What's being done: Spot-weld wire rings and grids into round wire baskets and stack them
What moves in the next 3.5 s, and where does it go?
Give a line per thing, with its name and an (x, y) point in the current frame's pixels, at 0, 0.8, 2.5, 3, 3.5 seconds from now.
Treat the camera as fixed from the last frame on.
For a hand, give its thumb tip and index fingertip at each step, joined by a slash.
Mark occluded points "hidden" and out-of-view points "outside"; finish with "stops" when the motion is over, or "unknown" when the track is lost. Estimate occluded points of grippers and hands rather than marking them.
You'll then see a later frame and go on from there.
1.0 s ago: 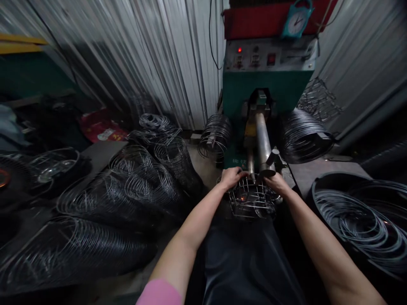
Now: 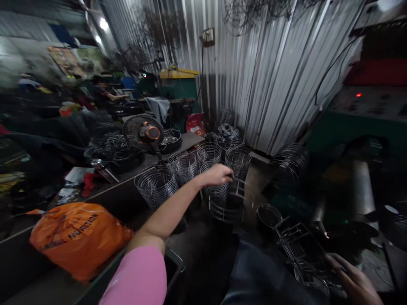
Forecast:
round wire basket: (226, 200) (215, 181) (216, 178) (214, 176) hidden
round wire basket with grid base: (299, 246) (299, 246) (299, 246) (299, 246) (278, 300)
left hand: (232, 182)/(234, 182) (218, 177)/(220, 178) (215, 178)/(214, 173) (214, 176)/(216, 178) (269, 264)/(271, 249)

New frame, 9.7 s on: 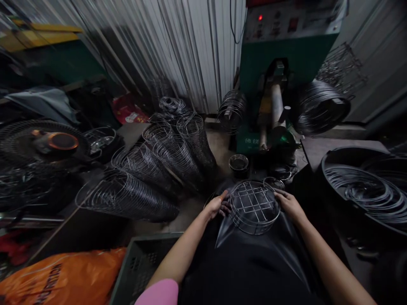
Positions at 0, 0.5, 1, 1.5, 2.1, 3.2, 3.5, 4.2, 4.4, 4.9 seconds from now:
thin wire ring: (254, 202) (253, 208) (252, 208) (251, 208) (251, 210) (253, 208) hidden hidden hidden hidden
large wire ring: hidden hidden hidden hidden hidden hidden hidden (224, 178) (238, 177) (253, 189)
left hand: (227, 189)/(232, 196) (235, 196)/(235, 193) (233, 199)/(234, 191) (234, 220)/(235, 190) (235, 213)/(230, 191) (233, 202)/(234, 195) unknown
right hand: (272, 192)/(268, 189) (275, 206)/(273, 202) (273, 204)/(269, 199) (272, 210)/(271, 202) (278, 207)/(274, 202) (274, 207)/(270, 200) (267, 211)/(268, 201) (289, 204)/(278, 199) (271, 200)/(262, 196) unknown

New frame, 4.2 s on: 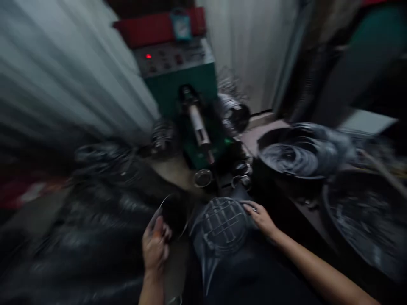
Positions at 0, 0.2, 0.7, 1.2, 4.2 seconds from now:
round wire basket with grid base: (223, 225) (216, 227) (213, 225) (210, 223) (224, 233)
large wire ring: (173, 217) (184, 209) (204, 213) (209, 211) hidden
left hand: (165, 220)/(163, 215) (159, 213)/(163, 206) (176, 212)/(181, 205) (189, 222)/(186, 206) (205, 238)/(199, 232)
right hand: (241, 205)/(234, 202) (225, 212)/(219, 210) unknown

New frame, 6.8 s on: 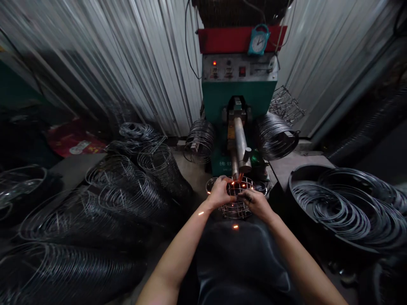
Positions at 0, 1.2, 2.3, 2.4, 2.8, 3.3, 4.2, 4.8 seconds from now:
round wire basket with grid base: (237, 199) (233, 186) (230, 194) (233, 203) (239, 209) (238, 205) (236, 197) (236, 187)
left hand: (237, 198)/(234, 182) (227, 195)/(217, 171) (225, 204)/(214, 178) (227, 213)/(218, 184) (238, 222)/(236, 195) (236, 215)/(233, 195) (237, 202)/(234, 184) (235, 190)/(229, 175)
right hand: (242, 196)/(238, 197) (265, 223)/(265, 218) (268, 232)/(262, 229) (260, 225)/(254, 222) (248, 213)/(245, 211) (245, 213)/(237, 208) (245, 199)/(236, 196) (257, 207)/(255, 208)

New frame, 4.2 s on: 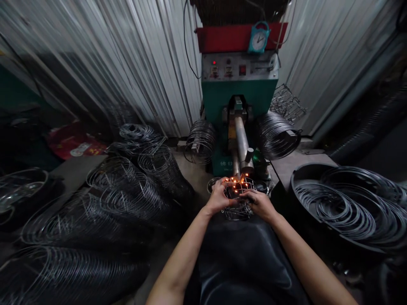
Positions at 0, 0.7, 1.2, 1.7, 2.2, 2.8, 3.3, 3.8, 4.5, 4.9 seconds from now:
round wire basket with grid base: (238, 198) (238, 188) (239, 193) (241, 198) (243, 204) (242, 201) (241, 200) (242, 190) (239, 197) (237, 203)
left hand: (239, 203)/(236, 185) (236, 191)/(231, 175) unknown
right hand: (247, 199)/(238, 197) (260, 208)/(258, 208) (270, 221)/(268, 218) (260, 232)/(253, 225) (248, 212)/(241, 208) (247, 208)/(238, 206) (248, 199)/(238, 196) (253, 202)/(253, 198) (269, 222)/(267, 219) (272, 222)/(269, 219)

